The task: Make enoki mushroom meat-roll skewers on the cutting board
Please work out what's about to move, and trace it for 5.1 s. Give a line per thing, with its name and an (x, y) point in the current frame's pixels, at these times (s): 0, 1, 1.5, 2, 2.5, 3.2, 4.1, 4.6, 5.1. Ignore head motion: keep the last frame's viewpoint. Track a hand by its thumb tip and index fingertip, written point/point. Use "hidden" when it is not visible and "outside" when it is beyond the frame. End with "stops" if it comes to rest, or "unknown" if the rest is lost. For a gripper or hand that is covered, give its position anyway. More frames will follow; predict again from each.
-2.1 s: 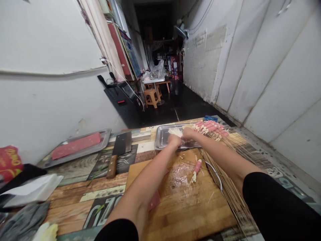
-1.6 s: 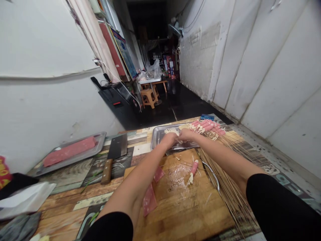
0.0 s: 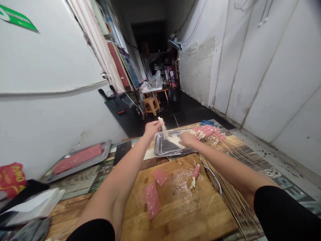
long pink meat slice: (152, 201) (152, 201) (152, 201) (152, 201) (149, 197) (148, 198) (148, 195) stops
small enoki mushroom bundle: (163, 127) (151, 157) (145, 176) (152, 203) (155, 204) (153, 203) hidden hidden hidden
left hand: (165, 122)/(165, 123) (151, 157)/(154, 154) (145, 178)/(149, 176) (151, 208)/(156, 203) (154, 212)/(158, 209) (152, 212)/(157, 208) (153, 202)/(156, 203) (151, 212)/(154, 203) (153, 203)/(155, 203)
right hand: (177, 143)/(178, 139) (150, 159)/(155, 162) (138, 178)/(147, 175) (153, 204)/(155, 209) (158, 207)/(161, 205) unknown

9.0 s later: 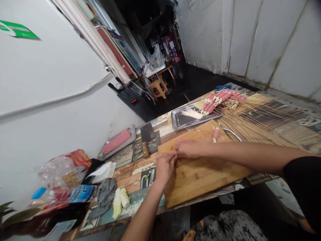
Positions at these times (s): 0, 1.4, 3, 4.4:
long pink meat slice: (175, 153) hidden (193, 150) (193, 151)
bamboo skewer with enoki meat roll: (216, 134) (216, 134) (215, 158) (208, 157)
left hand: (177, 156)/(179, 158) (174, 152)/(175, 152) (195, 153)/(197, 150) (197, 151)/(197, 154)
right hand: (177, 158)/(181, 162) (174, 150)/(179, 151) (235, 161)/(229, 164) (224, 160)/(224, 166)

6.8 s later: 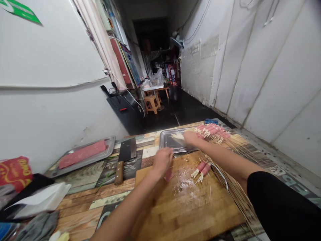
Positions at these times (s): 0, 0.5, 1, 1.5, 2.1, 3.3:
small enoki mushroom bundle: hidden (181, 135) (183, 135) (172, 133) (168, 136) (163, 158)
large enoki mushroom cluster: (179, 137) (185, 136) (186, 136) (185, 139) (184, 143) (184, 143)
left hand: (172, 152)/(174, 150) (181, 136)/(182, 137) (183, 138)/(184, 139) (173, 126)/(173, 130) (168, 135)/(168, 135) (162, 155)/(166, 156)

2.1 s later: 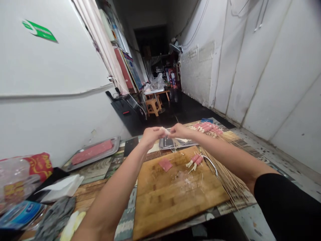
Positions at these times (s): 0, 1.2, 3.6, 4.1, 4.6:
short pink meat slice: (166, 164) (166, 164) (162, 163) (164, 172) (163, 173)
small enoki mushroom bundle: (166, 132) (161, 150) (167, 164) hidden hidden
left hand: (166, 131)/(166, 131) (160, 147)/(164, 149) (165, 169)/(168, 171) (163, 177)/(169, 176) (165, 177)/(166, 177)
right hand: (168, 138)/(171, 138) (158, 146)/(161, 146) (168, 166)/(167, 164) unknown

